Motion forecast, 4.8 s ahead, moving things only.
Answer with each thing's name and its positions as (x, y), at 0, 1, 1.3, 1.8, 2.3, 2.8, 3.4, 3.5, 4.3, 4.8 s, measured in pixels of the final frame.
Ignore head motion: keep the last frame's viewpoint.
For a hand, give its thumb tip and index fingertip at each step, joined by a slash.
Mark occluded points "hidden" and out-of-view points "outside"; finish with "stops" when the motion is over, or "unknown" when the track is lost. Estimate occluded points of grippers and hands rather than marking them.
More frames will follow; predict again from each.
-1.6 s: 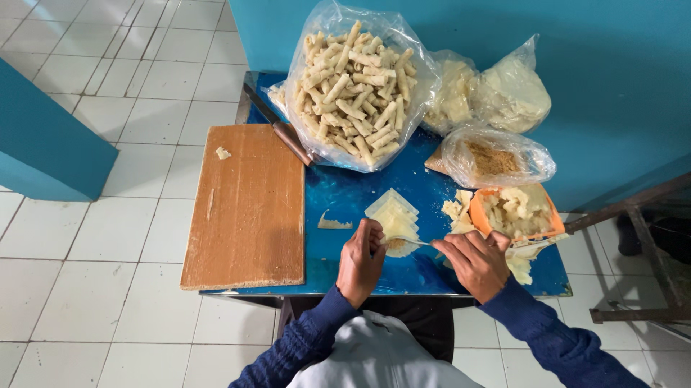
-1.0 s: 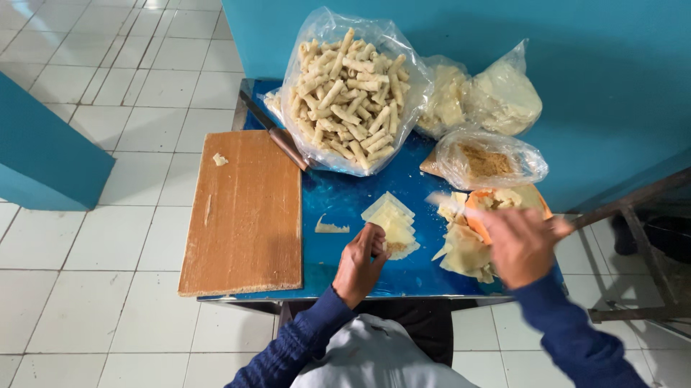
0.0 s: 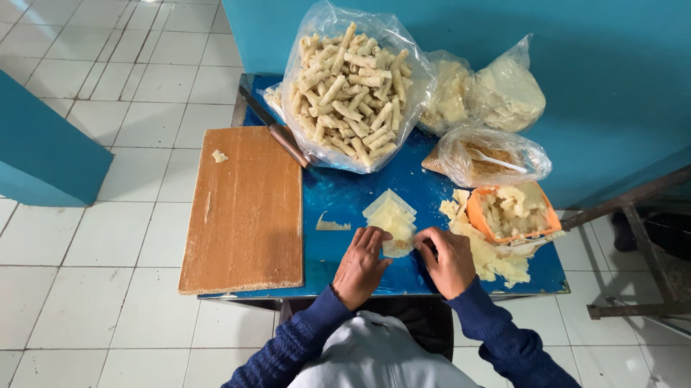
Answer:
thin pastry wrapper: (395, 233) (393, 229) (393, 229) (394, 236) (396, 233) (397, 231) (391, 219) (396, 217) (418, 160) hidden
left hand: (389, 262)/(389, 237) (394, 264)/(392, 241) (383, 239)/(388, 235) (388, 249)/(387, 241) (392, 234)/(388, 235) (389, 238)/(388, 231) (391, 257)/(394, 233) (396, 259)/(396, 234) (409, 264)/(409, 233) (408, 265)/(408, 237)
right hand: (418, 242)/(419, 235) (412, 243)/(408, 238) (405, 232)/(403, 225) (400, 244)/(400, 237) (401, 236)/(401, 231) (406, 240)/(399, 229) (417, 223)/(392, 201) (418, 220)/(395, 193) (422, 159)/(418, 121) (451, 69)/(449, 39)

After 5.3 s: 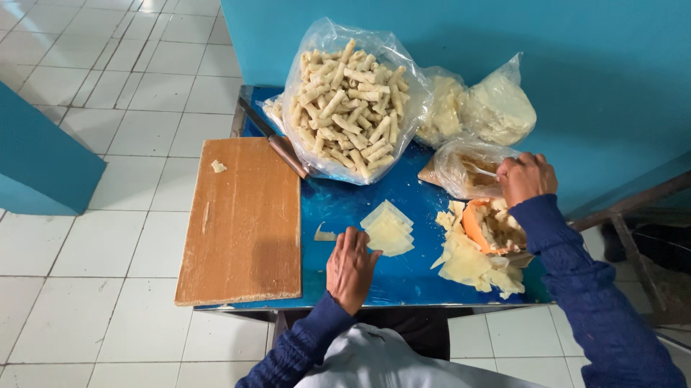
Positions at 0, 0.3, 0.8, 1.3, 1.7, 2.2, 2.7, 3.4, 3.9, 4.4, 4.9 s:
white plastic spoon: (488, 174) (497, 175) (499, 180) (422, 222) (408, 241) (407, 247) (489, 167) (493, 177) stops
left hand: (378, 252)/(366, 242) (375, 249)/(368, 242) (368, 245)/(365, 240) (369, 244)/(366, 239) (370, 248)/(366, 241) (374, 246)/(373, 241) (374, 241)/(371, 236) (372, 238)/(371, 234) (371, 238)/(369, 229) (380, 238)/(379, 222) (390, 261)/(385, 238)
right hand: (493, 170)/(496, 168) (508, 172)/(506, 170) (514, 181)/(508, 175) (447, 223)/(440, 218) (428, 243)/(425, 241) (444, 256)/(426, 245) (502, 177)/(498, 173) (415, 248)/(418, 244) (412, 249)/(417, 243) (410, 245)/(409, 237) (403, 248)/(403, 244)

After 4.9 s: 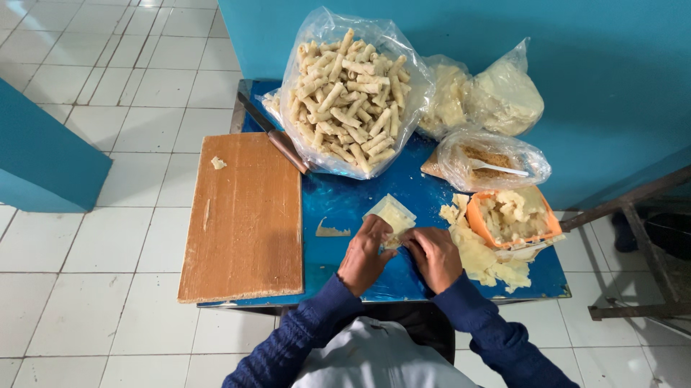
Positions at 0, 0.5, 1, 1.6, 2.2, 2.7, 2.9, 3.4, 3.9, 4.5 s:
thin pastry wrapper: (395, 233) (394, 225) (393, 230) (396, 234) (398, 231) (395, 229) (395, 226) (395, 216) (418, 211) (415, 241)
left hand: (394, 254)/(388, 232) (387, 230)/(390, 228) (382, 244)/(388, 227) (387, 229)/(387, 228) (391, 231)/(386, 228) (392, 232)/(388, 224) (388, 236)/(385, 218) (392, 257)/(392, 234) (394, 250)/(393, 230) (411, 240)/(414, 234)
right hand: (407, 241)/(407, 237) (403, 229)/(403, 224) (399, 238)/(397, 231) (398, 239)/(400, 230) (400, 239)/(400, 223) (412, 237)/(405, 222) (414, 240)/(403, 224) (405, 216)/(388, 190) (422, 213)/(422, 178) (499, 231)/(481, 215)

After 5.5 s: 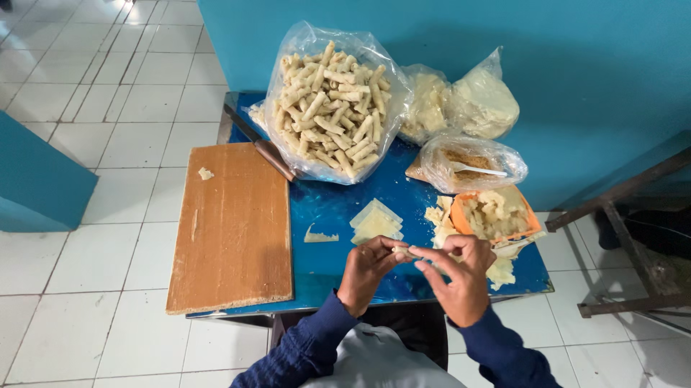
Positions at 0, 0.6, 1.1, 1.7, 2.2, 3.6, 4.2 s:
right hand: (418, 266)/(416, 251) (425, 267)/(418, 260) (445, 264)/(426, 258) (418, 265)/(419, 249) (513, 250)/(513, 238) (436, 274)/(413, 262) (416, 263)/(418, 256)

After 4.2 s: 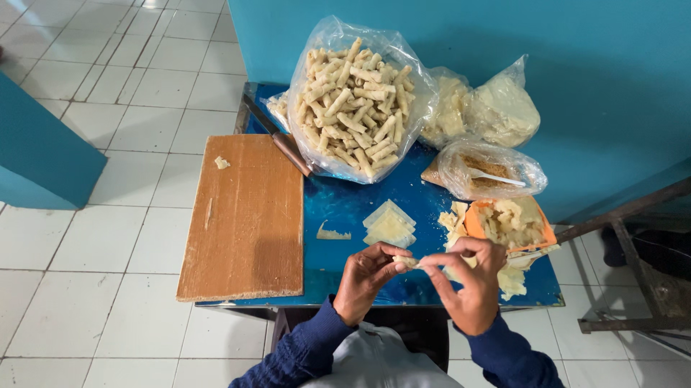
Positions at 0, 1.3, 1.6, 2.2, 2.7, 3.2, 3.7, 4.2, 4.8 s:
white plastic spoon: (497, 179) (497, 179) (497, 179) (488, 183) (492, 187) (503, 181) (416, 224) (407, 238) (455, 207)
left hand: (403, 266)/(408, 256) (344, 134)/(340, 127) (352, 157)/(352, 150) (368, 244)/(361, 235) (363, 236)/(365, 229) (370, 243)/(366, 220) (374, 240)/(364, 221) (377, 240)/(372, 222) (386, 244)/(380, 224)
right hand: (424, 267)/(427, 260) (457, 249)/(451, 239) (512, 192)/(503, 176) (495, 187)/(502, 185) (499, 179)/(496, 182) (513, 179)/(507, 174) (443, 225)/(436, 223) (428, 243)/(424, 239) (487, 221)/(484, 220)

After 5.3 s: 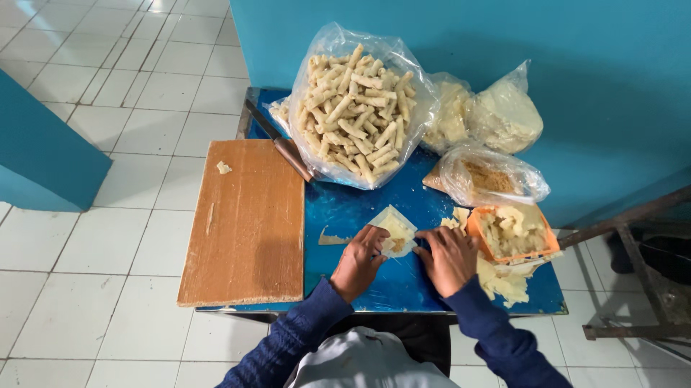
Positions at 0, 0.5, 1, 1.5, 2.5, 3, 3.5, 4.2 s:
left hand: (385, 259)/(387, 236) (389, 262)/(388, 238) (390, 260)/(390, 242) (382, 237)/(386, 232) (385, 234)/(384, 232) stops
right hand: (420, 247)/(420, 239) (409, 250)/(404, 238) (406, 239)/(406, 237) (398, 237)/(393, 232) (395, 235)/(394, 230) (397, 238)/(398, 231) (398, 241)/(400, 233) (408, 241)/(404, 235)

